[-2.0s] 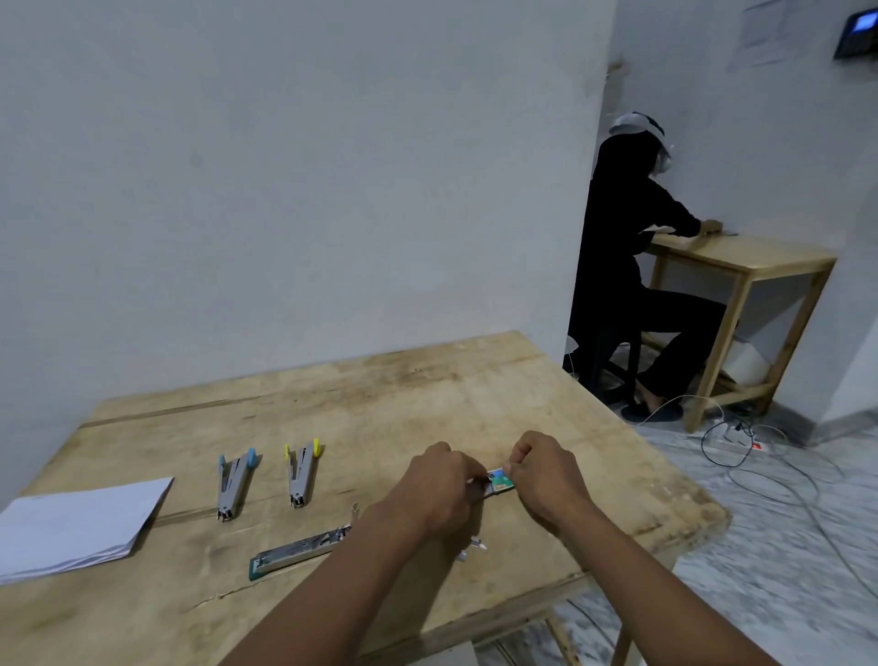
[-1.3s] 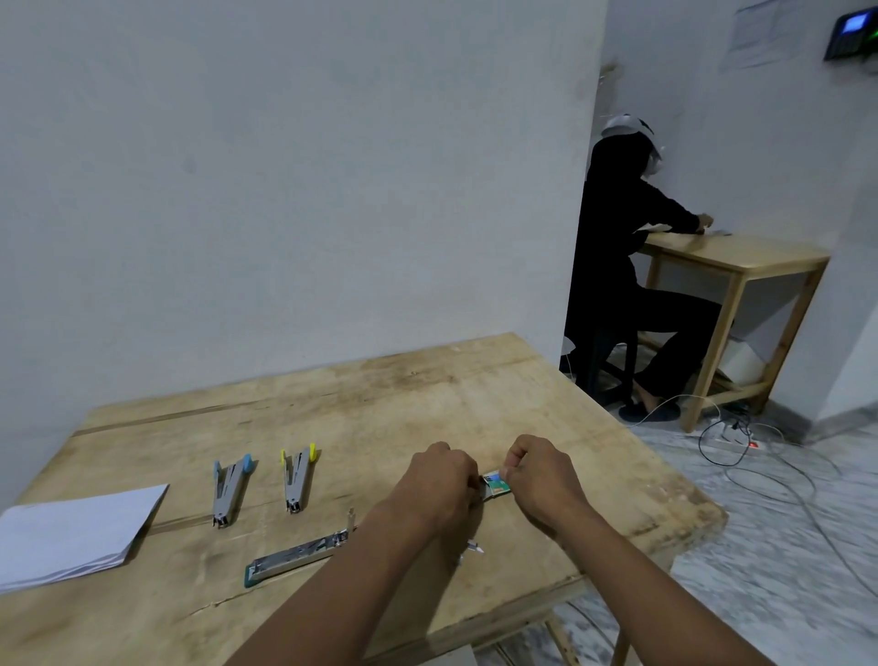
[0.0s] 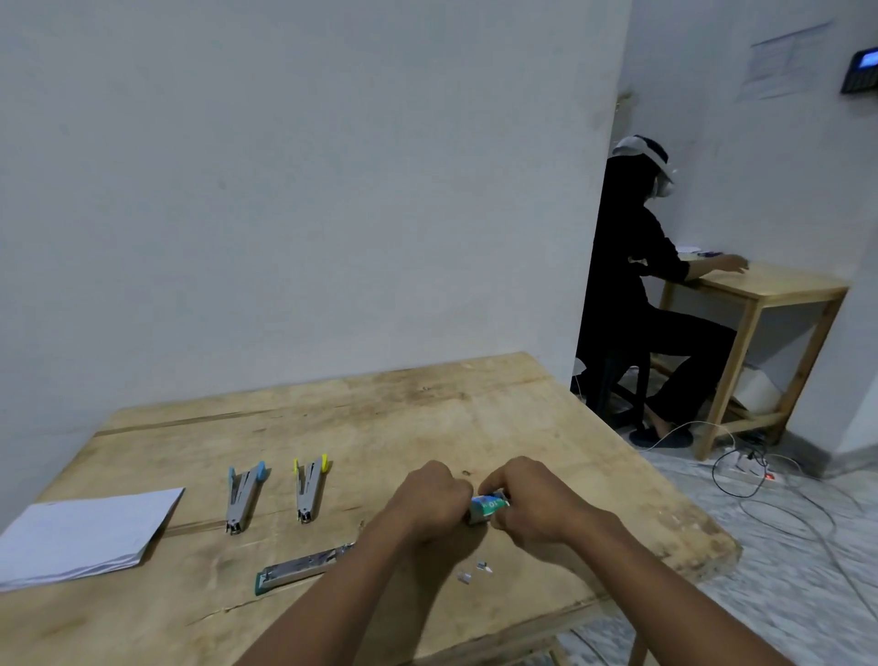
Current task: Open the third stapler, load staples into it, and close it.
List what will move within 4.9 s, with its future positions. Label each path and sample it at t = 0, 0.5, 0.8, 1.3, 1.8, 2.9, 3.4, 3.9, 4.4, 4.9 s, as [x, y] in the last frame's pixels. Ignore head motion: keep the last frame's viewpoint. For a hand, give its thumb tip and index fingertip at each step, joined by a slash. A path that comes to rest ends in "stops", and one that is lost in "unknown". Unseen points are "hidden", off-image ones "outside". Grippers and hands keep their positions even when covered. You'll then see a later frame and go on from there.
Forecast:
green-tipped metal stapler: [313, 564] [313, 564] [313, 564] [313, 564] [371, 550] [376, 549] [378, 548] [368, 556] [372, 548] [367, 546]
strip of staples: hidden [429, 470] [412, 470] [388, 508] [376, 542] hidden hidden hidden hidden hidden
left hand: [464, 492]/[455, 509] [430, 467]/[430, 476] [412, 464]/[416, 465] [365, 496]/[355, 470] [361, 549]/[362, 544] [362, 549]/[360, 534] [361, 552]/[360, 542] [358, 553]/[357, 544] [357, 553]/[358, 549] [356, 540]/[374, 530]
right hand: [496, 517]/[482, 499] [491, 502]/[487, 464] [455, 471]/[447, 450] [395, 506]/[390, 504] [389, 531]/[380, 534] [394, 531]/[360, 539] [415, 524]/[375, 536] [343, 535]/[347, 539] [382, 529]/[383, 543] [381, 536]/[392, 550]

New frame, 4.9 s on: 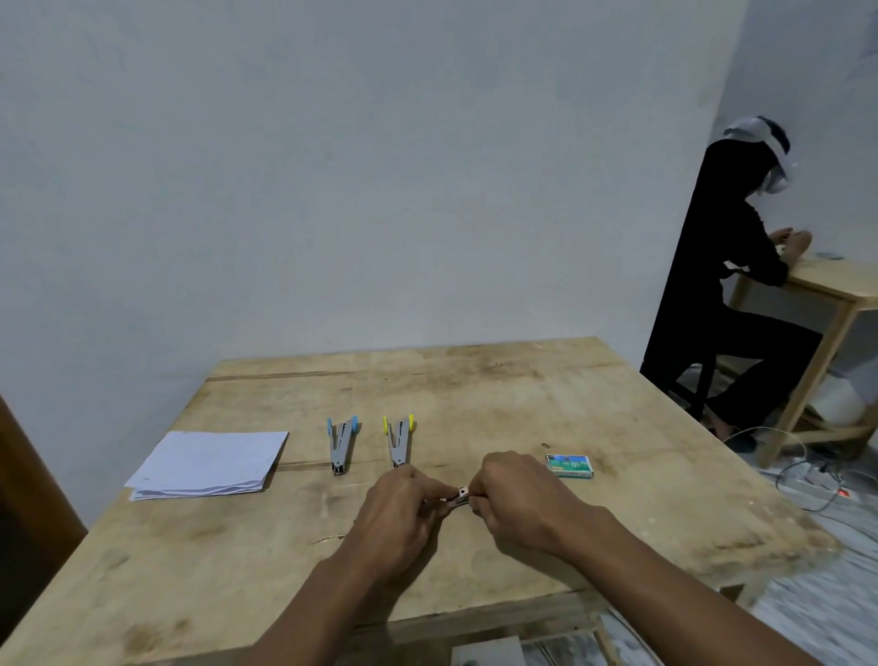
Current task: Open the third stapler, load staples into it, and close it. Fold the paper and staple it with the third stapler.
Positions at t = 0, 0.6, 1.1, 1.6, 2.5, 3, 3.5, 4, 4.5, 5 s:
green-tipped metal stapler: [457, 500] [467, 494] [441, 496] [484, 484] [444, 440] [308, 412] [255, 418] [352, 371] [383, 360] [386, 349]
white paper sheets: [209, 461] [209, 461] [209, 461] [209, 461] [209, 461] [208, 459] [209, 466] [276, 382] [297, 377] [295, 370]
left hand: [453, 492]/[467, 484] [465, 498]/[467, 488] [403, 476]/[409, 465] [467, 474]/[478, 472] [425, 460]/[454, 474] [258, 472]/[241, 466] [209, 475]/[167, 441] [247, 415]/[259, 378] [248, 377]/[279, 352] [291, 375]/[288, 358]
right hand: [475, 491]/[483, 505] [490, 486]/[478, 485] [502, 492]/[483, 488] [503, 488]/[495, 422] [446, 425]/[448, 433] [261, 375]/[289, 397] [235, 451]/[251, 439] [314, 385]/[321, 387] [341, 370]/[351, 373] [347, 366]/[370, 369]

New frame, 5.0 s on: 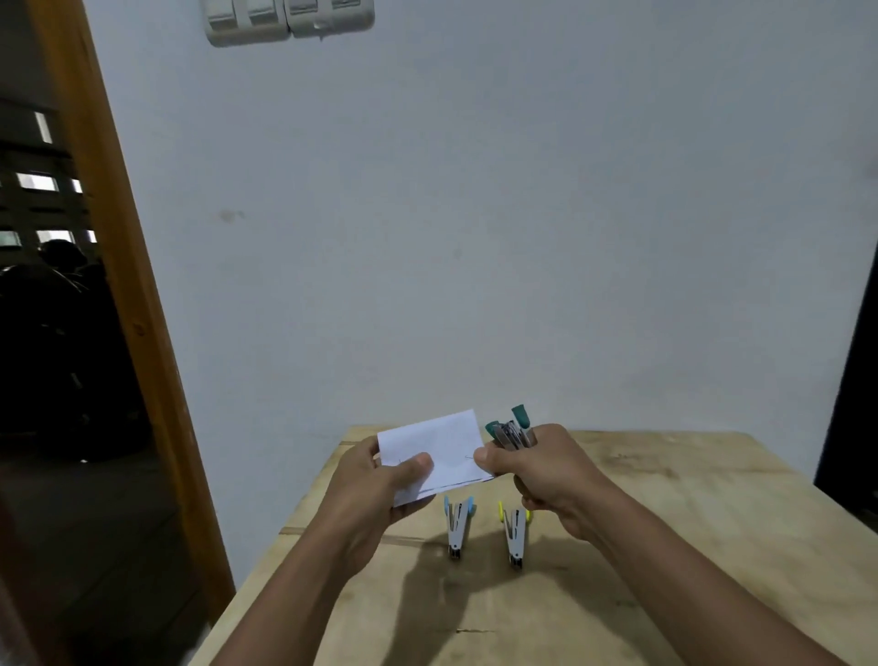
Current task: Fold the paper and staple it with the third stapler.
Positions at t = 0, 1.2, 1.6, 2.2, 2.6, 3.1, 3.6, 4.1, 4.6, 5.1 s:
green-tipped metal stapler: [516, 441] [518, 462] [508, 464] [499, 460] [505, 468] [513, 462] [515, 480] [518, 488] [519, 500] [514, 507]
white paper sheets: [435, 455] [406, 438] [418, 429] [423, 437] [420, 441] [424, 436] [428, 435] [431, 437] [449, 445] [449, 448]
left hand: [428, 457]/[424, 439] [410, 454]/[414, 432] [422, 442]/[425, 424] [424, 451]/[429, 433] [420, 456]/[426, 444] [441, 453]/[432, 430] [441, 454]/[433, 432] [450, 461]/[432, 432] [436, 458]/[444, 445] [424, 458]/[432, 452]
right hand: [477, 453]/[500, 459] [484, 485]/[493, 491] [472, 488]/[474, 493] [478, 479]/[493, 453] [485, 480]/[490, 487] [470, 470]/[493, 483] [484, 428]/[479, 481] [475, 445]/[481, 487] [477, 467]/[484, 499] [466, 469]/[475, 498]

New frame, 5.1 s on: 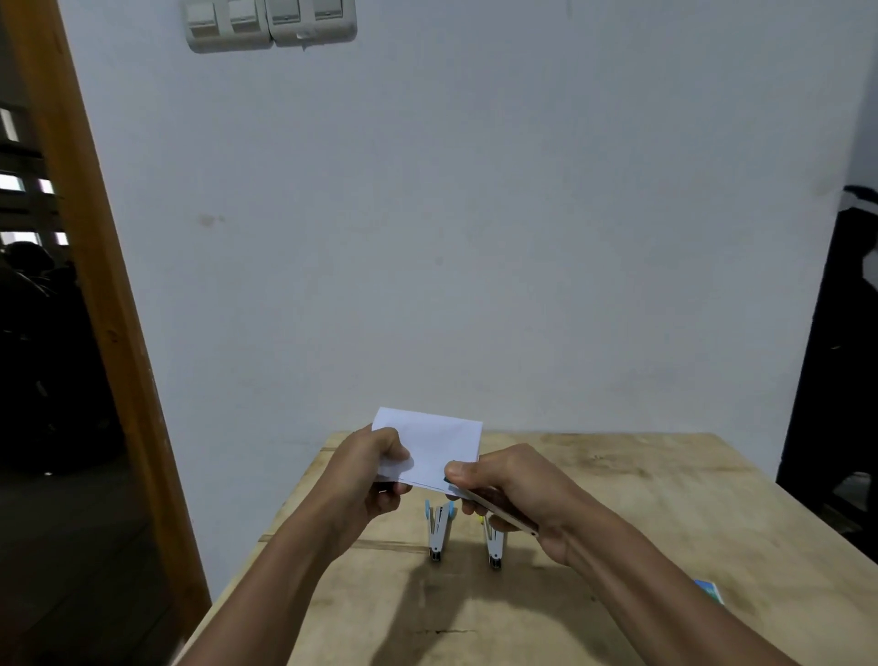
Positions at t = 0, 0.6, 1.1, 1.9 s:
green-tipped metal stapler: [490, 505] [499, 463] [397, 511] [363, 512]
white paper sheets: [427, 449] [397, 452] [338, 514] [335, 510]
left hand: [403, 460]/[411, 454] [377, 470]/[376, 464] [304, 519]/[303, 507] [309, 517]/[314, 516]
right hand: [444, 470]/[452, 498] [445, 470]/[466, 478] [369, 539]/[371, 538] [362, 514]/[365, 510]

